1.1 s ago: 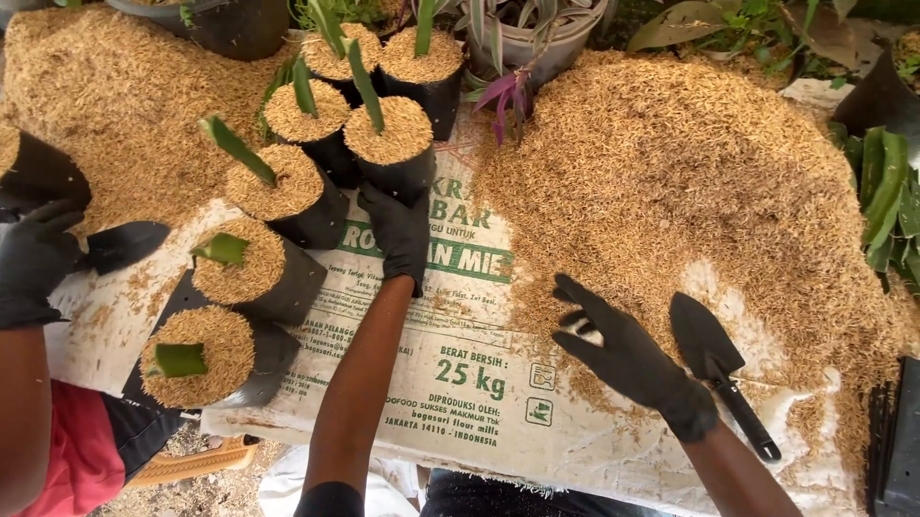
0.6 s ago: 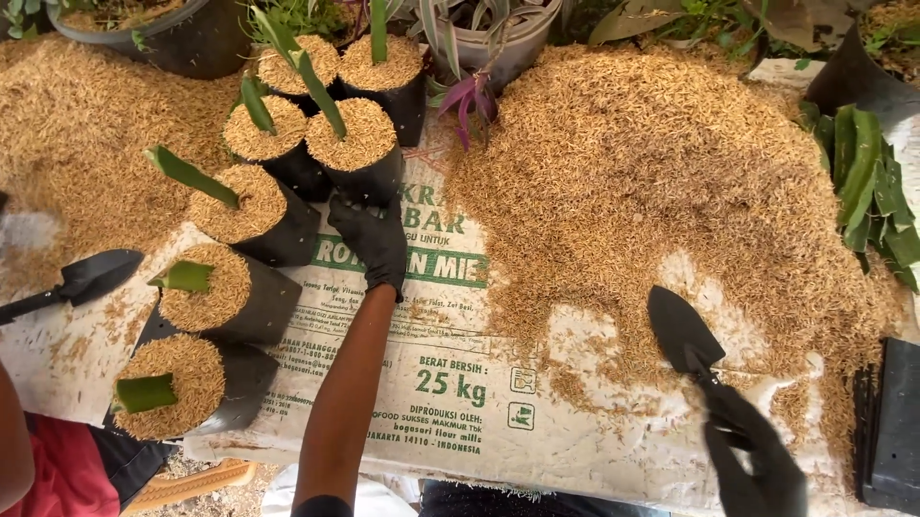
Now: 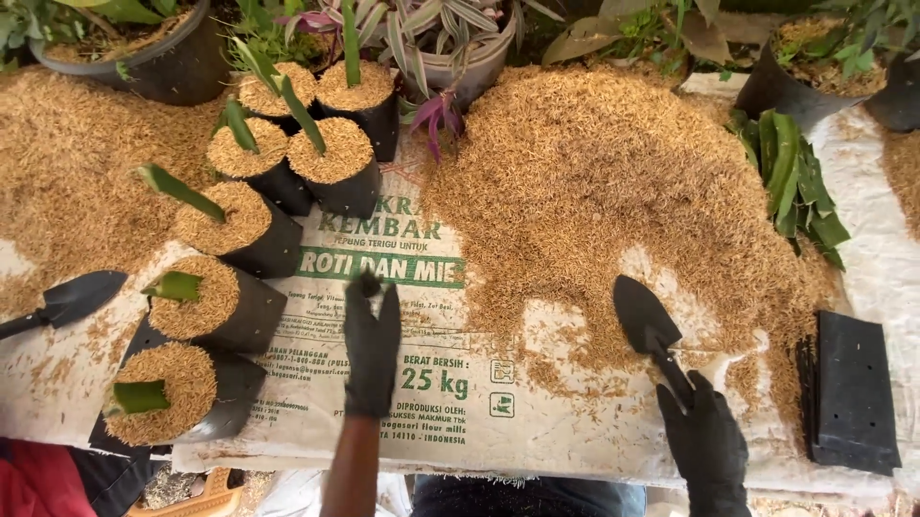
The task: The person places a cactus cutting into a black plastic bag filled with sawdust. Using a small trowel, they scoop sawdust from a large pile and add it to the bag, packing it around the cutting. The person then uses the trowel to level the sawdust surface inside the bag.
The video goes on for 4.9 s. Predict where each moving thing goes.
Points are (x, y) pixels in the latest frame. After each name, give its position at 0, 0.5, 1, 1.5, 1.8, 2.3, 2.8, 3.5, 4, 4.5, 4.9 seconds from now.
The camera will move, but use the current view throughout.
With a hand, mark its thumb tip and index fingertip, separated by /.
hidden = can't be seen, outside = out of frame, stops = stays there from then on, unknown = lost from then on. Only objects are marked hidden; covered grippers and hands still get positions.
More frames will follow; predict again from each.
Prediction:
small black trowel: (654, 333) (638, 373) (653, 366) (661, 355) (654, 352) (646, 348) (638, 344) (646, 333) (533, 263) (648, 229) (548, 376)
left hand: (393, 289)/(382, 279) (421, 410)/(422, 390) (409, 403)/(409, 391) (403, 436)/(404, 423) unknown
right hand: (660, 386)/(691, 372) (632, 422)/(651, 426) (648, 398)/(640, 427) (652, 398)/(649, 417) unknown

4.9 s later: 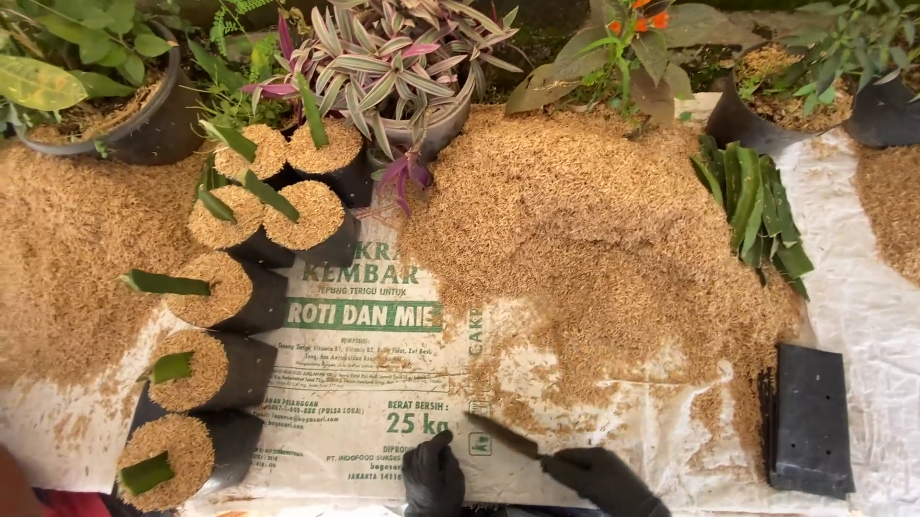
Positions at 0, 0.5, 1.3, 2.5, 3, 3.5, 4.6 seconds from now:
small black trowel: (510, 438) (618, 306) (588, 321) (428, 251) (498, 293) (604, 294) (398, 212)
right hand: (547, 467)/(544, 476) (629, 356)/(627, 350) (591, 367)/(585, 393) (444, 263)/(431, 271) (510, 314)/(508, 322) (628, 338)/(604, 344) (402, 230)/(397, 244)

